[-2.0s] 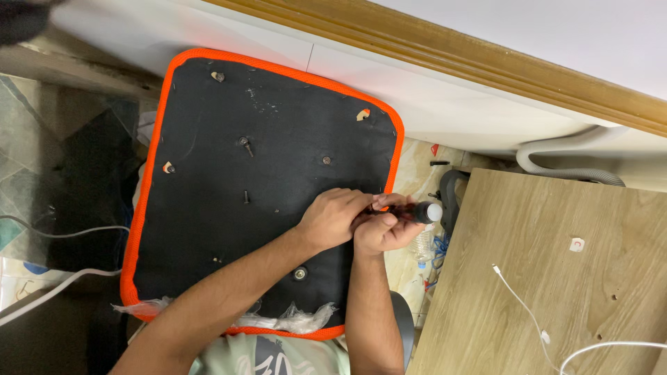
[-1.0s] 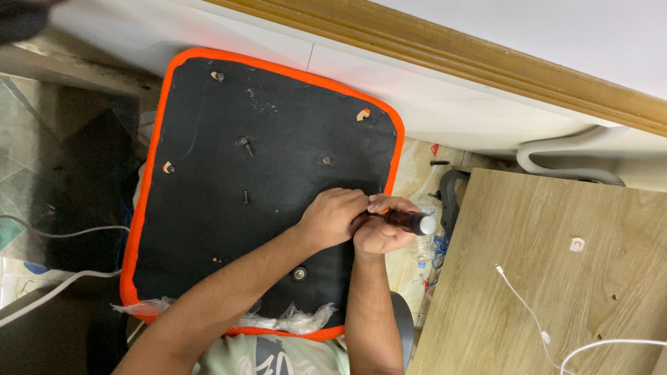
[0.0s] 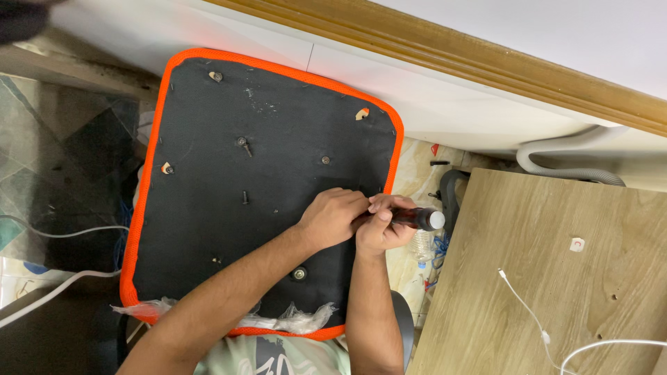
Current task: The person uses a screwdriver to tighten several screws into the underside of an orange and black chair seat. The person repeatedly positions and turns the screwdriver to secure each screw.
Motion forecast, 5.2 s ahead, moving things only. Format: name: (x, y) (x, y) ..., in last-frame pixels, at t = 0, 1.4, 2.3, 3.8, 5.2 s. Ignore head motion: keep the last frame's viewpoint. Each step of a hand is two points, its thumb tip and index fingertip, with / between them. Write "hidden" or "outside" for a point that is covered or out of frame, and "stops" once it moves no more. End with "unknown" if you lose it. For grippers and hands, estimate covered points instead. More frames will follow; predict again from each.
black and red screwdriver: (404, 216) (404, 214) (348, 183) (347, 153) (334, 160)
black screw: hidden (292, 186) (249, 163) (255, 165) (255, 165)
left hand: (364, 214)/(365, 210) (311, 190)/(301, 178) (254, 165)/(252, 155) (328, 160)/(326, 156) (318, 164)/(319, 163)
right hand: (383, 214)/(395, 201) (398, 215)/(413, 200) (330, 174)/(340, 165) (316, 170)/(346, 148) (318, 158)/(316, 154)

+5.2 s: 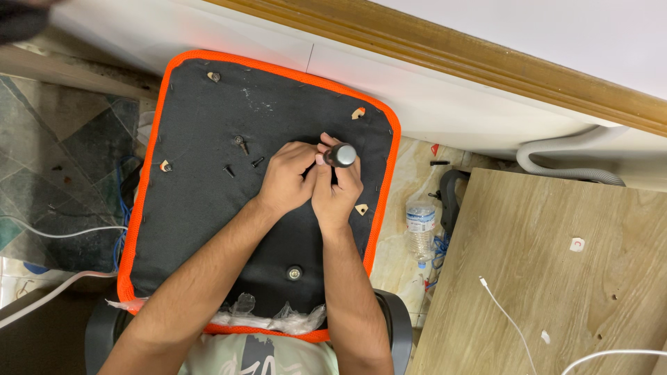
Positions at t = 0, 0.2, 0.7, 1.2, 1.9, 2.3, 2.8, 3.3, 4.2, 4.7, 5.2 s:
black and red screwdriver: (337, 156) (334, 158) (341, 154) (343, 159) (335, 162) (335, 162) (336, 157) (338, 156) (345, 165) (349, 170) (353, 162)
right hand: (320, 155)/(319, 151) (320, 155)/(318, 151) (325, 155)/(322, 148) (323, 155)/(322, 150) (320, 157)/(319, 150) (320, 156)/(319, 151) (320, 156)/(319, 149) (323, 153)/(320, 151) (327, 158)/(328, 148) (329, 157)/(326, 146) (332, 155)/(329, 140)

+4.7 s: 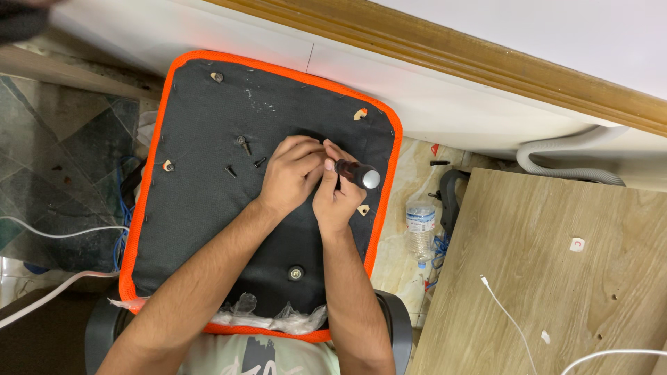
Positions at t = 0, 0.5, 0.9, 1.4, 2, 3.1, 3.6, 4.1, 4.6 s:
black and red screwdriver: (350, 171) (354, 163) (352, 168) (352, 175) (350, 166) (339, 179) (340, 168) (325, 156) (320, 157)
left hand: (325, 161)/(327, 154) (326, 162)/(328, 154) (325, 161)/(324, 150) (322, 163)/(325, 152) (321, 162)/(323, 150) (322, 160)/(326, 151) (323, 157)/(322, 152) (321, 161)/(323, 150) (314, 158)/(316, 145)
right hand: (330, 158)/(327, 147) (333, 156)/(330, 141) (330, 157)/(324, 141) (328, 155)/(329, 140) (327, 156)/(335, 144) (320, 156)/(325, 149) (323, 153)/(322, 145) (326, 156)/(321, 150) (318, 152)/(311, 141)

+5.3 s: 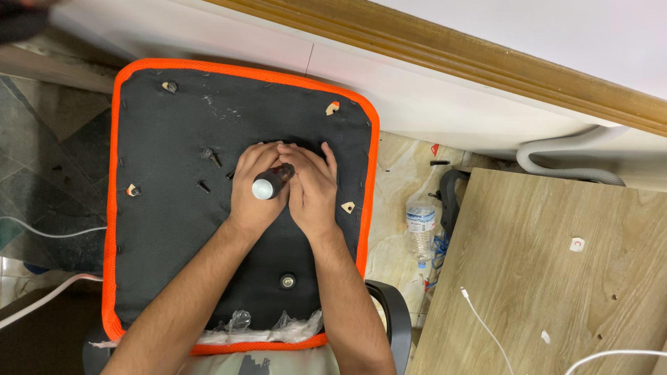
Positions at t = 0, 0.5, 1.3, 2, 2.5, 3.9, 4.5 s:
black and red screwdriver: (275, 179) (295, 172) (346, 126) (331, 127) (326, 129) (360, 192) (352, 205)
orange and black chair seat: (241, 203) (240, 202) (247, 206) (244, 208) (245, 211) (246, 212) (250, 214)
left hand: (290, 168)/(289, 152) (291, 168)/(292, 155) (251, 167)/(232, 143) (229, 163)/(222, 147) (222, 159)/(209, 159) (302, 186)/(304, 167) (320, 187)/(320, 184)
right hand: (294, 166)/(283, 156) (302, 162)/(294, 153) (319, 151)/(312, 149) (308, 153)/(302, 154) (307, 155)/(301, 156) (330, 184)/(324, 170) (324, 183)/(323, 159)

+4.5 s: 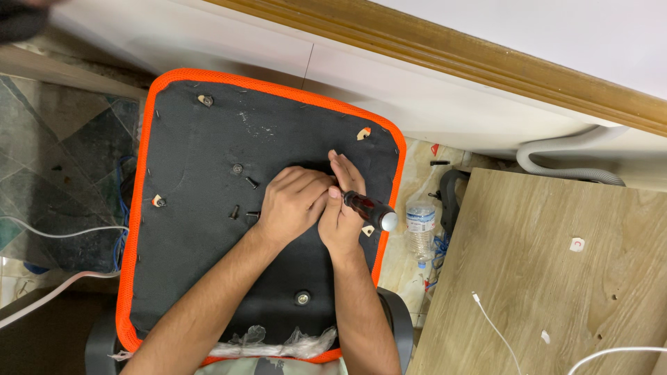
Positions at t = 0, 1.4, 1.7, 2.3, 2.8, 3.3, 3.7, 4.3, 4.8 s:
black and red screwdriver: (362, 205) (342, 203) (355, 196) (337, 205) (359, 196) (359, 208) (406, 226) (378, 184) (355, 168)
left hand: (329, 188)/(329, 184) (322, 186)/(324, 185) (327, 190)/(329, 186) (327, 192)/(328, 185) (328, 193)/(333, 187) (331, 193)/(332, 186) (323, 184)/(321, 175) (255, 174)/(254, 168) (260, 180)/(257, 172)
right hand: (334, 184)/(333, 160) (323, 188)/(322, 172) (331, 186)/(327, 173) (324, 186)/(325, 171) (340, 187)/(334, 172) (337, 189)/(332, 175) (367, 199)/(388, 180) (345, 179)/(366, 164) (336, 186)/(345, 169)

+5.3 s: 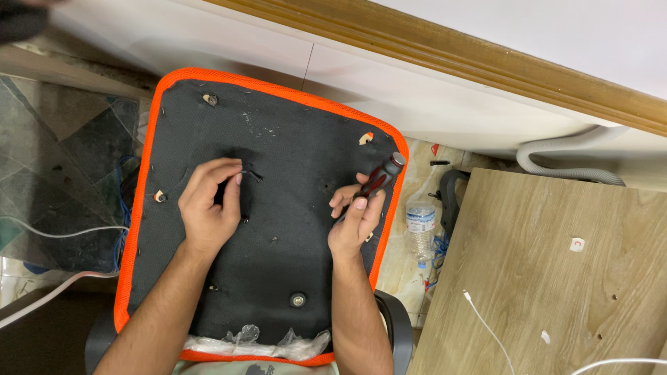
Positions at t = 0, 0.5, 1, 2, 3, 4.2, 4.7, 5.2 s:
black and red screwdriver: (372, 184) (365, 190) (279, 192) (242, 184) (228, 172) (216, 186) (226, 185) (218, 188)
right hand: (364, 198)/(357, 177) (349, 197)/(349, 183) (257, 186)/(261, 169) (231, 170)/(230, 140) (236, 170)/(230, 152) (236, 169)/(224, 155) (239, 171)/(226, 152) (240, 171)/(226, 146)

